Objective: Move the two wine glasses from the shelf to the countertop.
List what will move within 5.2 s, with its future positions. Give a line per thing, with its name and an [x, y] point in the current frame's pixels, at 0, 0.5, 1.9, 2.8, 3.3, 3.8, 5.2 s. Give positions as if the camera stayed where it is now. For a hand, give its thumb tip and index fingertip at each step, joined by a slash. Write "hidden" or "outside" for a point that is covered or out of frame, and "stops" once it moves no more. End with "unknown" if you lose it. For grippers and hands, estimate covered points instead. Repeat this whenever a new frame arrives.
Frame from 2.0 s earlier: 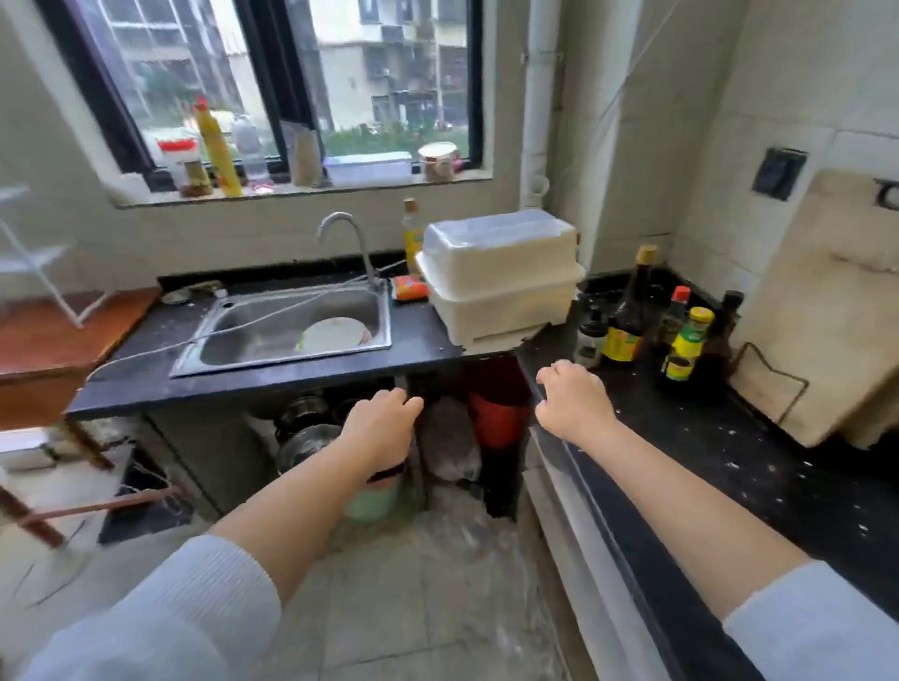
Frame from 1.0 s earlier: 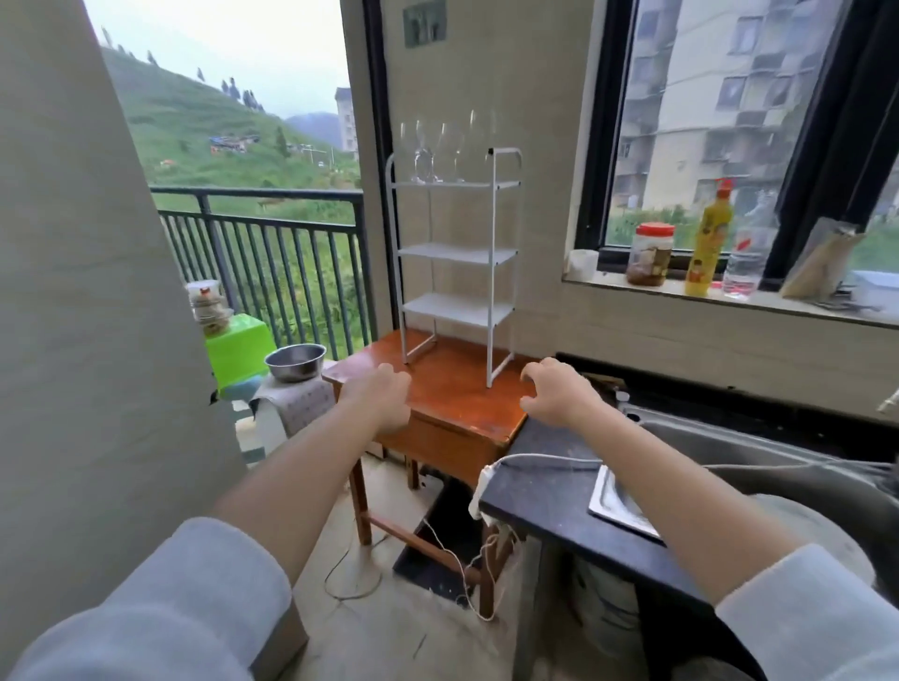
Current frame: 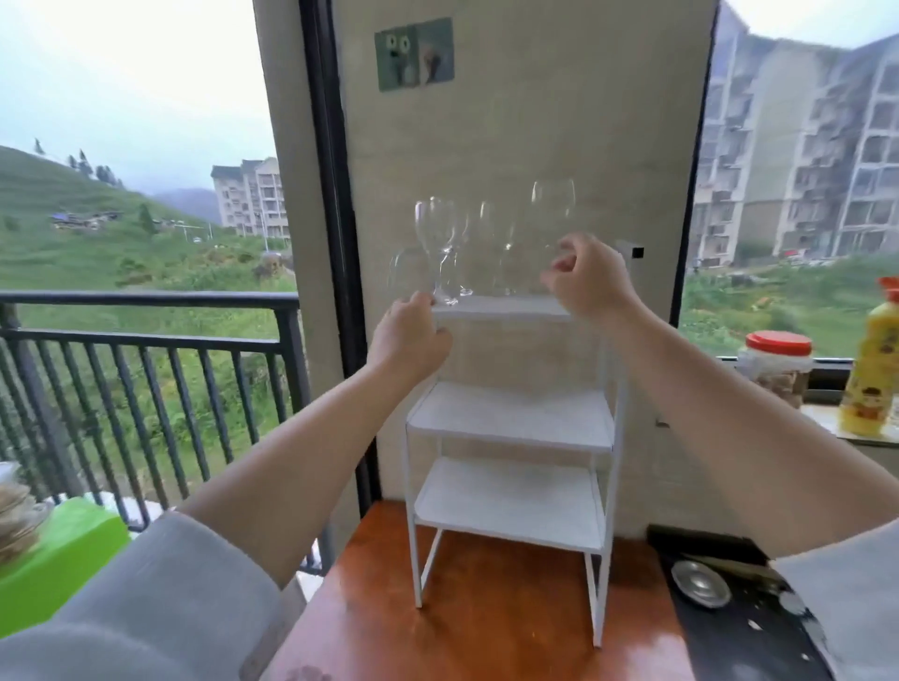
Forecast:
small clear wine glass: [438, 246] [436, 244] outside hidden hidden hidden hidden
large clear wine glass: [553, 227] [549, 221] outside hidden hidden hidden hidden
left hand: [435, 326]/[426, 299] [450, 265]/[422, 244] outside unknown
right hand: [547, 271]/[556, 246] [534, 237]/[540, 234] outside unknown

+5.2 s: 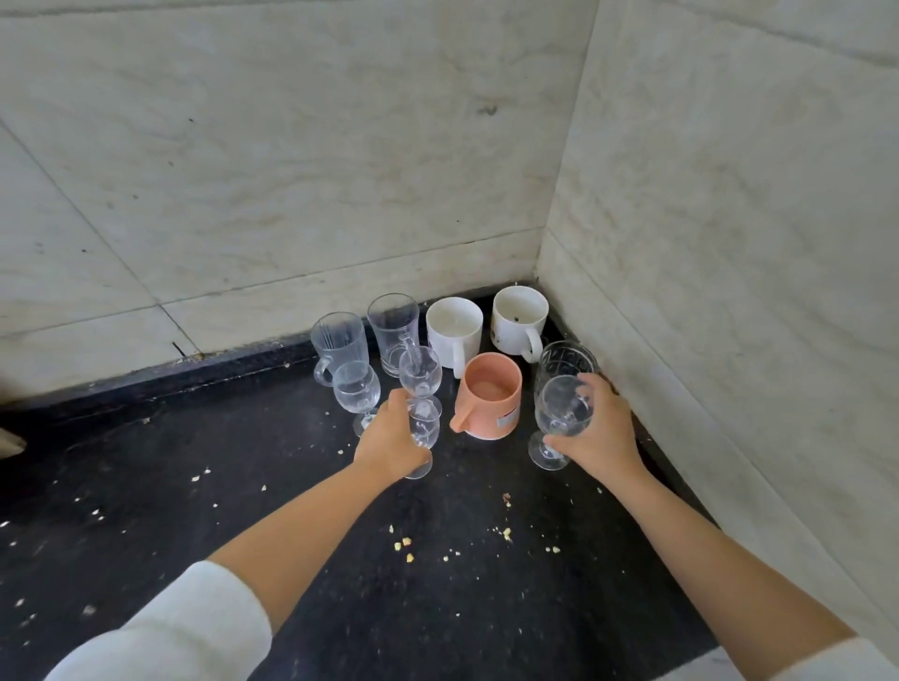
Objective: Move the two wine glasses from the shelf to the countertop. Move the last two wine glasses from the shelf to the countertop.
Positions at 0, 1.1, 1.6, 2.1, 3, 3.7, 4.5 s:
left hand: [423, 456]/[408, 403] [206, 606]/[195, 581] unknown
right hand: [536, 437]/[569, 378] [365, 474]/[356, 448] unknown

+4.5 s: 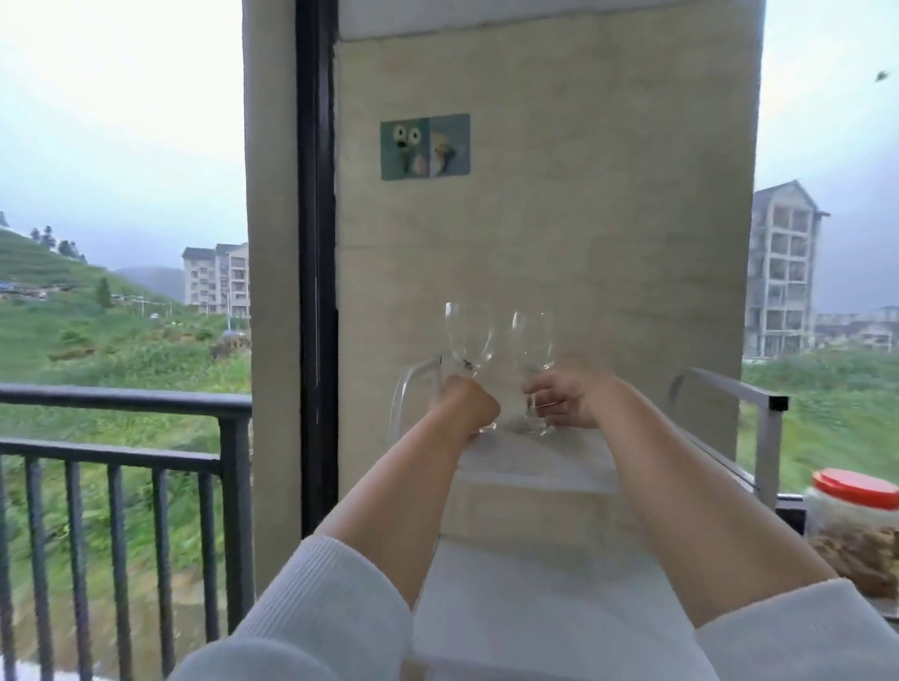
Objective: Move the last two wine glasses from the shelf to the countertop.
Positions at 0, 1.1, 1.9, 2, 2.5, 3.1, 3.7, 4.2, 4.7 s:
clear wine glass: [471, 354] [537, 384] hidden hidden hidden hidden hidden hidden hidden
clear wine glass: [532, 361] [696, 331] hidden hidden hidden hidden hidden hidden hidden
left hand: [480, 406]/[466, 393] [566, 438]/[557, 433] unknown
right hand: [519, 394]/[525, 392] [655, 385]/[676, 380] unknown

